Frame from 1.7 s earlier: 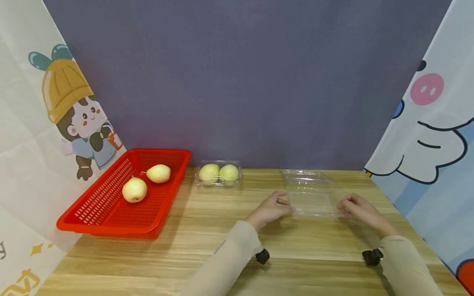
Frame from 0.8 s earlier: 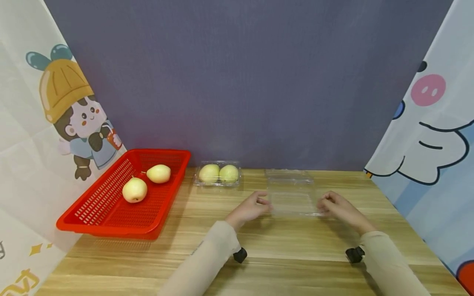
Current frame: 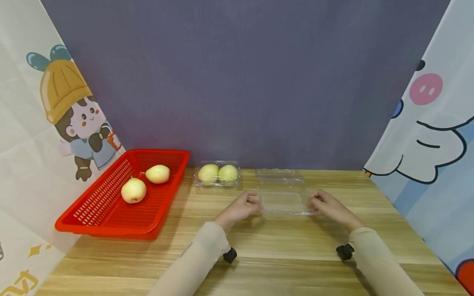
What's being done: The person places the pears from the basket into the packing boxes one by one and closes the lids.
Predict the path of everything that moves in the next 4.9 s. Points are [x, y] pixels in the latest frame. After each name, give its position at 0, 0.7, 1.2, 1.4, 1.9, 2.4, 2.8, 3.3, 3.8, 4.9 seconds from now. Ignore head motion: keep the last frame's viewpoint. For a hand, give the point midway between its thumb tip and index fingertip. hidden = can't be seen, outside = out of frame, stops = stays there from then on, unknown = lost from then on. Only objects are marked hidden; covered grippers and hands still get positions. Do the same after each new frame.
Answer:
clear plastic clamshell box: [283, 193] [276, 193] [271, 194] stops
left hand: [262, 200] [254, 201] [250, 202] [249, 203] [248, 205] [248, 206] [248, 206] [248, 206] [248, 204] [234, 182]
right hand: [312, 201] [305, 202] [301, 204] [300, 205] [299, 202] stops

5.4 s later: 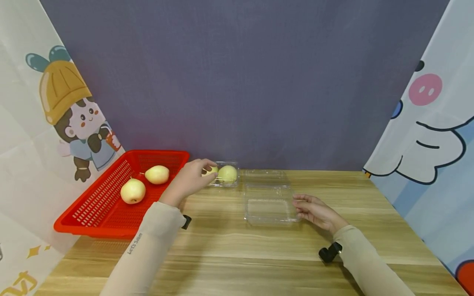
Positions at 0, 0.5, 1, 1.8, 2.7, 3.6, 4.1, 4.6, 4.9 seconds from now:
left hand: [218, 171] [198, 164] [175, 162] [154, 171] [141, 181] [140, 188] [140, 190] stops

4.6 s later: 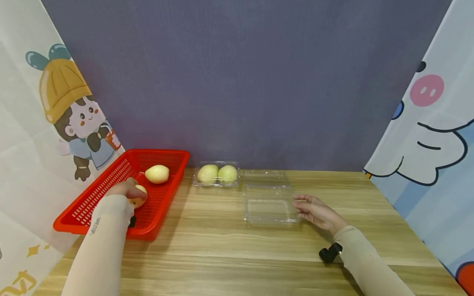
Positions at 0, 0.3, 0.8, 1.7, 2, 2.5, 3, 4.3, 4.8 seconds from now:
pale yellow pear: [136, 196] [137, 197] [138, 192] [139, 183] [141, 178] [148, 173] [158, 170] [190, 172] [208, 175]
left hand: [142, 192] [141, 193] [143, 188] [145, 178] [147, 174] [155, 170] [163, 167] [198, 171] [213, 175]

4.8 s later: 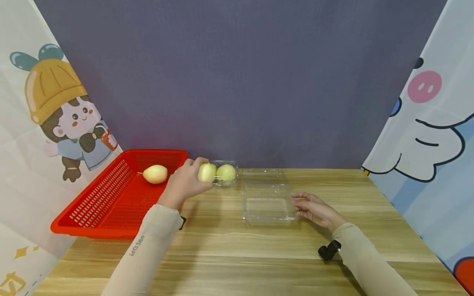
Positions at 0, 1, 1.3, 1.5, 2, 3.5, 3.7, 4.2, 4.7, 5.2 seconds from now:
pale yellow pear: [205, 174] [244, 189] [255, 193] [264, 197] [274, 200] [278, 205] stops
left hand: [211, 175] [252, 189] [264, 193] [272, 197] [281, 200] [286, 203] stops

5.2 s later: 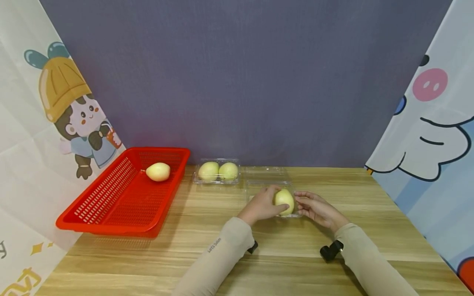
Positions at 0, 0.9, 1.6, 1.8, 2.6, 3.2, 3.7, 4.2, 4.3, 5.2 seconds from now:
left hand: [288, 198] [281, 193] [263, 183] [255, 180] [225, 163] [199, 150] [176, 151] [167, 159] [166, 160] [162, 170]

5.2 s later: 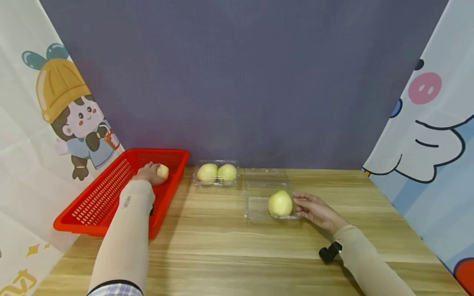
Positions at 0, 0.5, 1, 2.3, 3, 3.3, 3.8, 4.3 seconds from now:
pale yellow pear: [159, 173] [159, 173] [159, 175] [155, 184] [156, 187] [156, 188] [155, 187] [155, 184]
left hand: [161, 172] [162, 171] [163, 173] [158, 182] stops

